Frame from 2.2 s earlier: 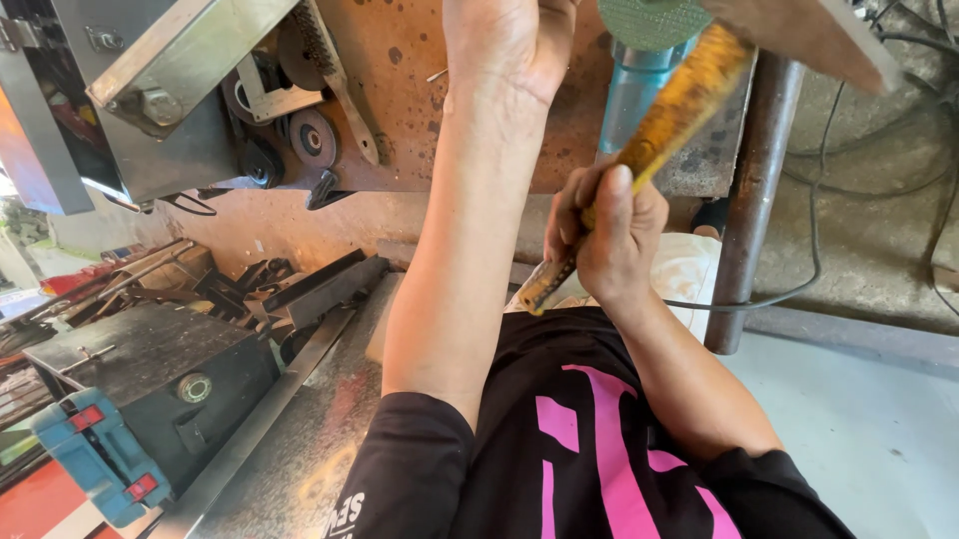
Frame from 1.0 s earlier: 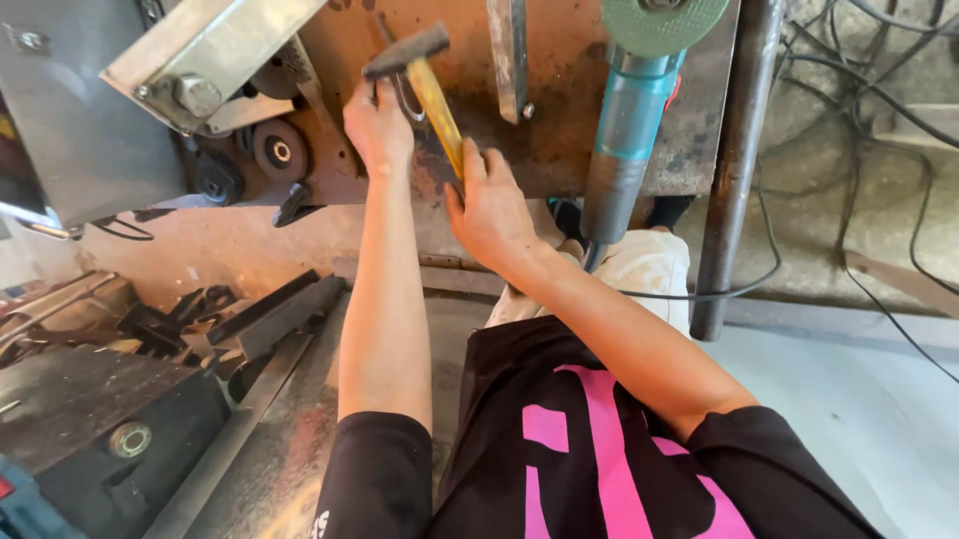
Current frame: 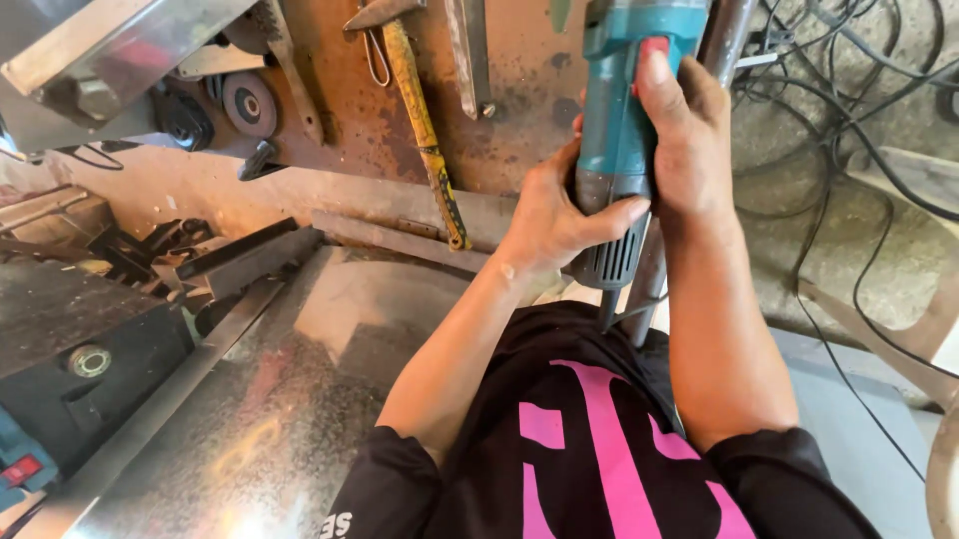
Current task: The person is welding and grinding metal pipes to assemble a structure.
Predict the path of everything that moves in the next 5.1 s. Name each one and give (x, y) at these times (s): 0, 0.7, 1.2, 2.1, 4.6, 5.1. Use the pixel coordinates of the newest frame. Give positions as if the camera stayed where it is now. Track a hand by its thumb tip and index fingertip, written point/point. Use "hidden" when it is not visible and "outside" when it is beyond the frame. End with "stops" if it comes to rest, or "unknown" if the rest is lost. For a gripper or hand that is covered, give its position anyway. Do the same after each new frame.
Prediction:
teal angle grinder with green disc: (626, 105) (601, 11) (606, 6) (625, 6) (593, 103) (584, 111)
black electrode holder with welding rod: hidden hidden hidden hidden outside (677, 284)
left hand: (634, 210)/(621, 157) (568, 81)/(564, 31) (569, 83)/(573, 42) (610, 61)/(592, 21) (638, 174)/(573, 136) (588, 361)/(601, 349)
right hand: (662, 61)/(620, 65) (532, 11)/outside (548, 15)/outside outside outside (658, 334)/(643, 276)

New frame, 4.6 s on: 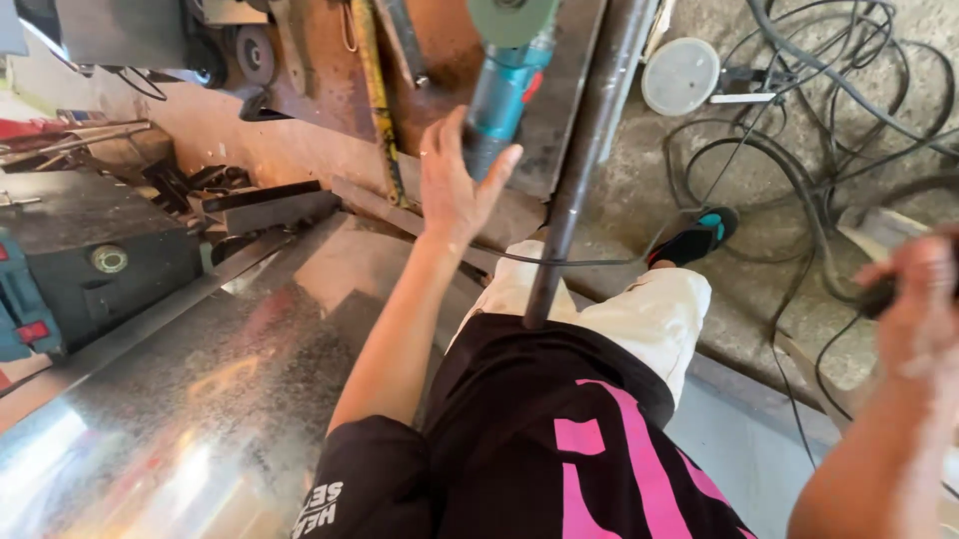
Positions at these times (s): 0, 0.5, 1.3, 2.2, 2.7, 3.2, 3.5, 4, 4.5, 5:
black electrode holder with welding rod: (914, 284) (448, 217) (476, 175) (475, 167) (477, 164) (482, 168) (478, 163) (479, 157) (476, 149) (472, 156)
left hand: (515, 151)/(460, 106) (338, 254)/(384, 264) (378, 186)/(402, 225) (376, 177)/(399, 222) (376, 174)/(397, 218) (399, 215)/(405, 212) (380, 171)/(410, 200) (377, 177)/(428, 174) (371, 170)/(425, 162) (371, 179)/(421, 171)
right hand: (927, 259)/(917, 242) (437, 263)/(456, 221) (471, 226)/(486, 198) (466, 219)/(481, 193) (467, 218)/(479, 190) (471, 216)/(487, 183) (473, 215)/(499, 168) (456, 207)/(472, 192) (453, 206)/(470, 190) (459, 211)/(477, 180)

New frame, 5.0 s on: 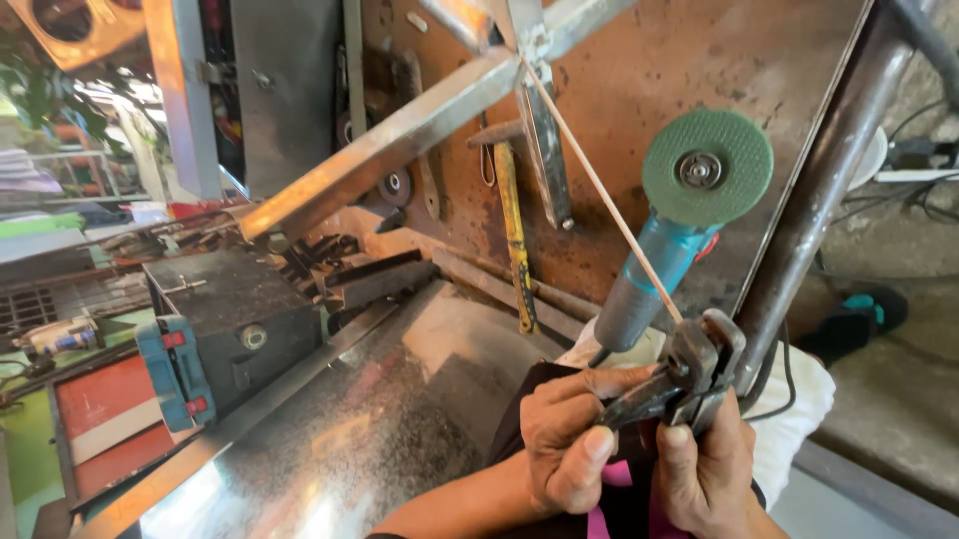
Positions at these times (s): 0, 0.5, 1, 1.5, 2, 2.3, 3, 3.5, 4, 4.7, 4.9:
left hand: (604, 433)/(644, 401) (601, 424)/(604, 440) (603, 425)/(605, 440) (601, 424)/(614, 425) (607, 430)/(637, 410) (608, 433)/(642, 406) (608, 438)/(643, 416) (605, 426)/(642, 398) (603, 421)/(628, 384) (609, 409)/(644, 388) (605, 408)/(638, 394)
right hand: (672, 425)/(678, 371) (674, 417)/(683, 348) (669, 418)/(677, 352) (669, 417)/(672, 352) (676, 419)/(672, 356) (678, 423)/(677, 360) (678, 426)/(688, 356) (670, 418)/(681, 350) (673, 424)/(668, 353) (675, 420)/(670, 370) (672, 415)/(668, 368)

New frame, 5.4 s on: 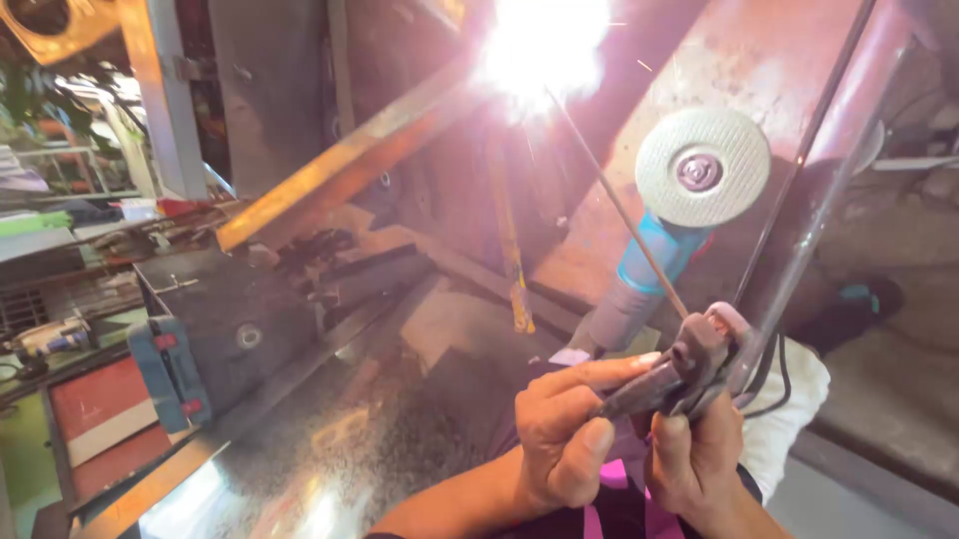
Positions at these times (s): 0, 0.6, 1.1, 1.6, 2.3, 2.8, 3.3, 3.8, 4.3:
black electrode holder with welding rod: (698, 367) (700, 369) (709, 371) (700, 360) (695, 364) (700, 365) (930, 514) outside outside
left hand: (601, 426)/(628, 409) (598, 423)/(634, 394) (603, 423)/(636, 406) (598, 415)/(634, 385) (601, 427)/(637, 402) (614, 422)/(644, 388) (647, 424)/(660, 406) outside outside
right hand: (671, 424)/(677, 368) (669, 411)/(664, 364) (673, 423)/(665, 374) (671, 412)/(664, 369) (670, 419)/(656, 366) (667, 406)/(679, 371) outside/(879, 497) outside outside

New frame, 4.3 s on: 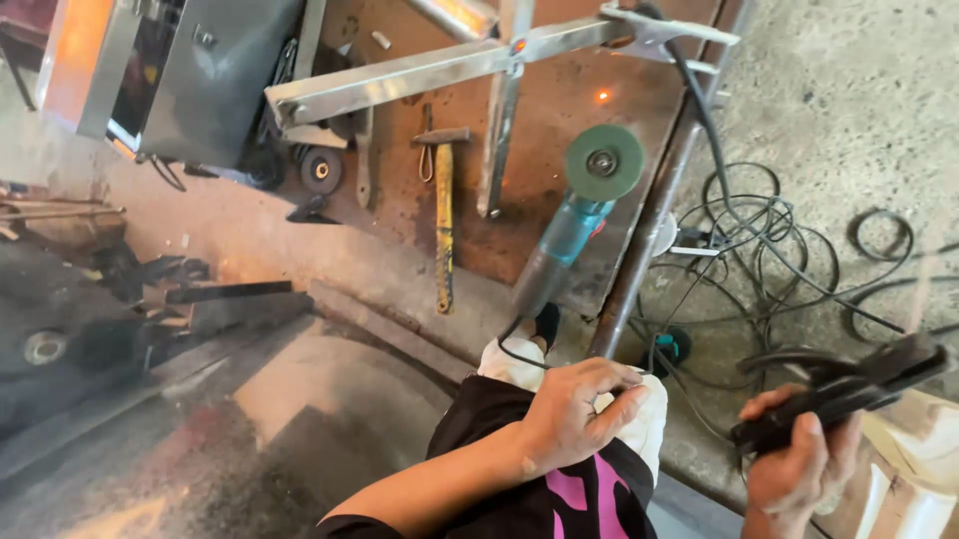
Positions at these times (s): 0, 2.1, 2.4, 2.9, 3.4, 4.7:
teal angle grinder with green disc: (572, 225) (583, 208) (572, 215) (547, 274) (582, 205) (562, 171)
black electrode holder with welding rod: (842, 392) outside (927, 455) (927, 455) hidden hidden
left hand: (640, 395)/(634, 382) (577, 265)/(543, 229) (564, 280)/(533, 253) (516, 349)/(518, 303) (549, 242)/(558, 218) (562, 200)/(543, 166)
right hand: (811, 415)/(803, 395) outside (655, 301)/(652, 291) (558, 255)/(546, 253) (579, 193)/(580, 182) (561, 145)/(560, 147)

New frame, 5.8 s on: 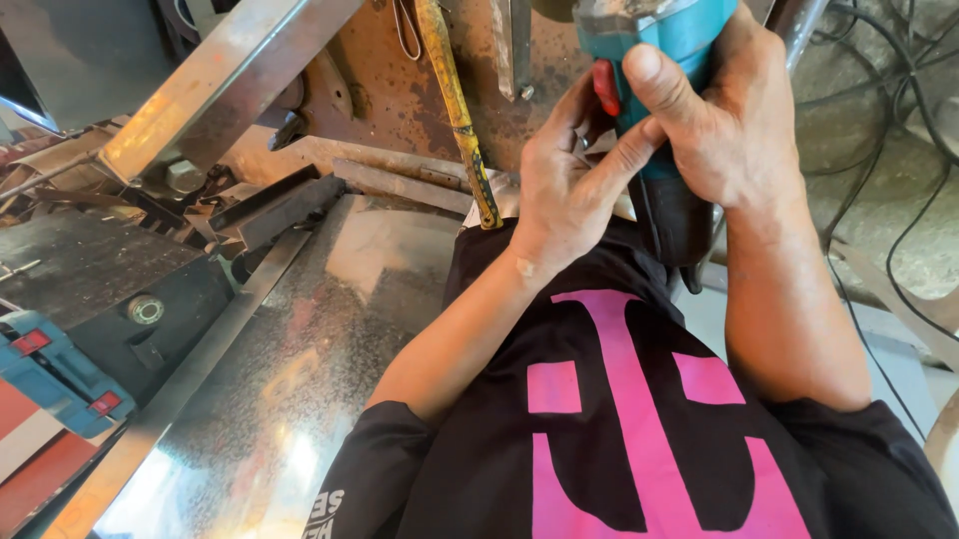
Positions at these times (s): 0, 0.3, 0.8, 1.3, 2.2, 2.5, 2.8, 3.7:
teal angle grinder with green disc: (656, 75) (658, 69) (664, 58) (651, 61) (648, 43) (641, 51) (652, 41) (664, 32)
left hand: (649, 134)/(614, 70) (653, 132)/(618, 70) (663, 124)/(628, 58) (651, 130)/(613, 64) (655, 115)/(600, 40) (653, 108)/(608, 48) (642, 103)/(608, 40) (649, 95)/(626, 27)
right hand: (634, 58)/(653, 20) (638, 59)/(653, 5) (647, 50)/outside (639, 54)/outside (662, 29)/outside (657, 33)/(625, 0) (649, 33)/outside (643, 10)/outside

